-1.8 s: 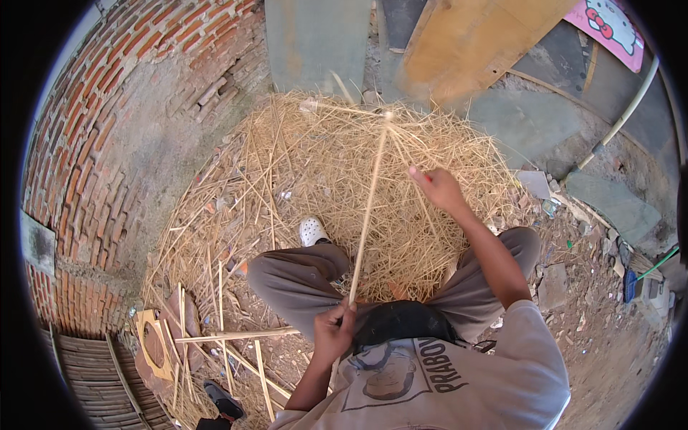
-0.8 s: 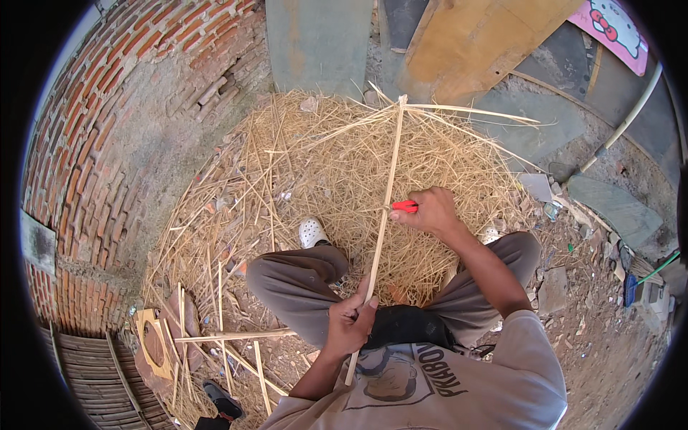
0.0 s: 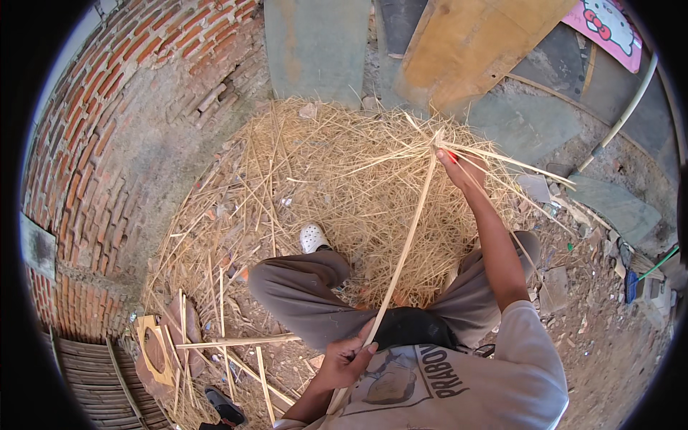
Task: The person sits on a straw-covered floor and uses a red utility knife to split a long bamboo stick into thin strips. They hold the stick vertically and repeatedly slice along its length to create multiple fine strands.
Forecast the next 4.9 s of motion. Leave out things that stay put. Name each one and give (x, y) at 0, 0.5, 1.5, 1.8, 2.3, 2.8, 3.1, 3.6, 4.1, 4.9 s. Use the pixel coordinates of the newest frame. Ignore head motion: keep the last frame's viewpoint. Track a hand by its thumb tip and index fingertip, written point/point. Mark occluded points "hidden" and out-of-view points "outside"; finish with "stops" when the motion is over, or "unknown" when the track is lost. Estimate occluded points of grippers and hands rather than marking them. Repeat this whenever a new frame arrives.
long bamboo stick with split strands: (405, 254) (382, 231) (384, 248) (385, 252) (393, 252) (388, 242) (391, 251) (392, 251) (385, 243) (382, 250)
red utility knife: (451, 156) (397, 237) (409, 203) (414, 186) (427, 165) (416, 194) (421, 180) (434, 163) (412, 197) (410, 198)
left hand: (373, 348)/(375, 322) (366, 318)/(363, 292) (369, 334)/(366, 306) (370, 339)/(368, 312) (376, 341)/(375, 313) (368, 333)/(367, 309) (364, 343)/(369, 346) (366, 343)/(368, 320) (358, 343)/(364, 333) (358, 347)/(360, 325)
right hand: (435, 151)/(449, 154) (381, 242)/(410, 234) (392, 213)/(416, 212) (399, 189)/(421, 191) (414, 162)/(433, 177) (401, 195)/(418, 204) (406, 178)/(426, 194) (418, 159)/(436, 177) (396, 205)/(415, 204) (395, 201)/(420, 211)

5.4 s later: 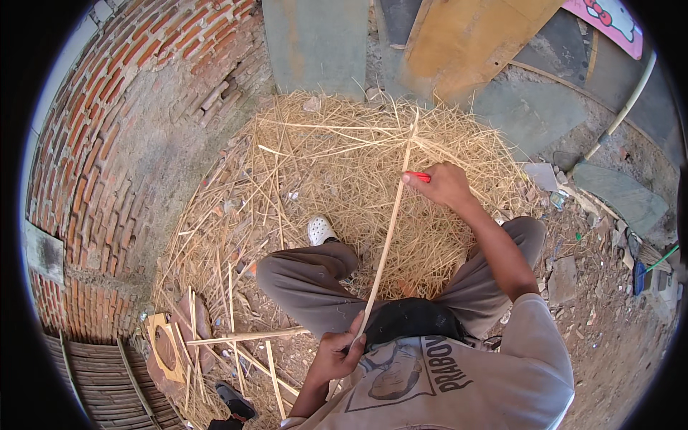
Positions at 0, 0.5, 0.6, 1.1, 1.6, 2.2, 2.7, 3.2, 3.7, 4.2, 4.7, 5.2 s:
long bamboo stick with split strands: (388, 242) (375, 222) (371, 213) (368, 213) (399, 223) (376, 207) (388, 211) (396, 219) (354, 181) (384, 154) (372, 191) (395, 190)
red utility knife: (418, 176) (391, 226) (384, 243) (392, 205) (422, 161) (389, 220) (413, 161) (434, 140) (391, 211) (414, 176) (435, 188) (466, 164)
left hand: (361, 339)/(362, 314) (363, 318)/(362, 293) (362, 317)/(360, 291) (362, 308)/(358, 278) (373, 335)/(376, 310) (353, 320)/(354, 290) (359, 323)/(365, 298) (360, 326)/(365, 303) (374, 256)/(364, 237) (355, 198)/(357, 168) (291, 195)/(288, 189) (297, 224)/(286, 220)
right hand: (402, 181)/(434, 193) (376, 241)/(409, 231) (373, 260)/(403, 242) (379, 219)/(409, 210) (403, 167)/(430, 179) (377, 229)/(407, 215) (395, 172)/(426, 176) (420, 138)/(446, 153) (370, 217)/(372, 220) (400, 183)/(405, 188) (435, 199)/(433, 194) (461, 179)/(466, 175)

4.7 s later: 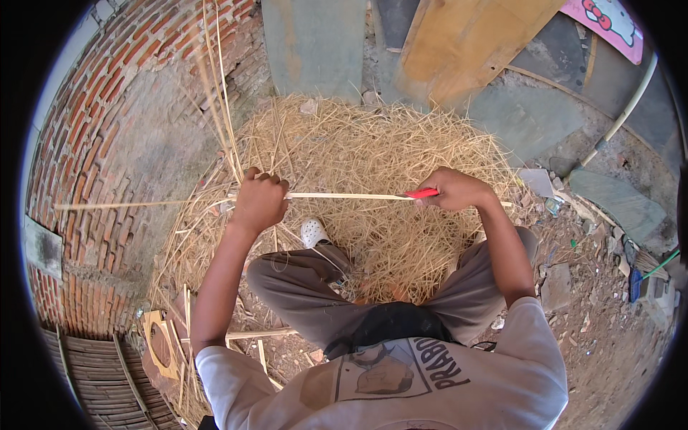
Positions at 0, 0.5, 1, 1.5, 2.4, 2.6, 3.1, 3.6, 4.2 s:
long bamboo stick with split strands: (360, 196) (382, 195) (381, 104) (388, 120) (395, 137) (411, 125) (415, 104) (408, 106) (374, 135)
red utility knife: (424, 193) (456, 171) (392, 197) (392, 210) (401, 189) (407, 174) (403, 182) (404, 168) (371, 223)
left hand: (281, 199)/(279, 192) (286, 227)/(276, 223) (365, 218)/(355, 230) (382, 232)/(382, 236) (389, 260)/(381, 265) (377, 238)/(375, 230) (391, 224)/(385, 222) (383, 223)/(382, 210) (357, 269)/(352, 270)
right hand: (423, 205)/(421, 200) (450, 186)/(455, 181) (382, 205)/(392, 186) (379, 216)/(409, 209) (388, 193)/(417, 191) (387, 186)/(415, 183) (386, 197)/(415, 187) (387, 179)/(420, 171) (356, 239)/(384, 224)

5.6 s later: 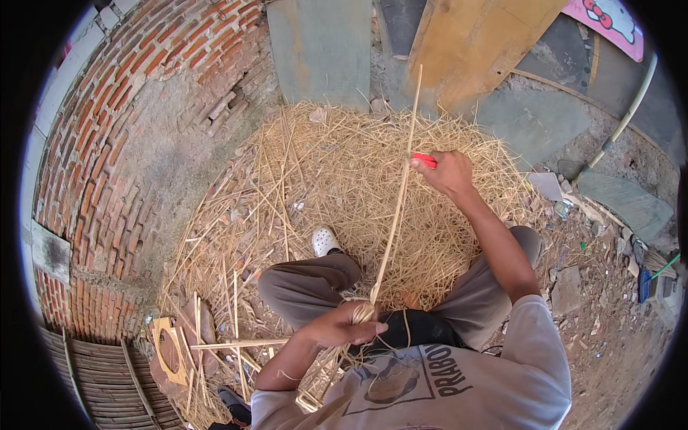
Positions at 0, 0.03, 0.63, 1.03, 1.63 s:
long bamboo stick with split strands: (403, 188) (407, 191) (416, 221) (425, 258) (354, 144)
red utility knife: (425, 160) (429, 156) (466, 122) (498, 115) (392, 235)
left hand: (384, 328)/(368, 331) (384, 332)/(366, 335) (351, 381)/(352, 375) (345, 369)/(345, 357) (365, 265)/(360, 265)
right hand: (408, 166)/(432, 172) (413, 159)/(436, 166) (450, 121)/(470, 130) (493, 103)/(506, 130) (379, 252)/(407, 232)

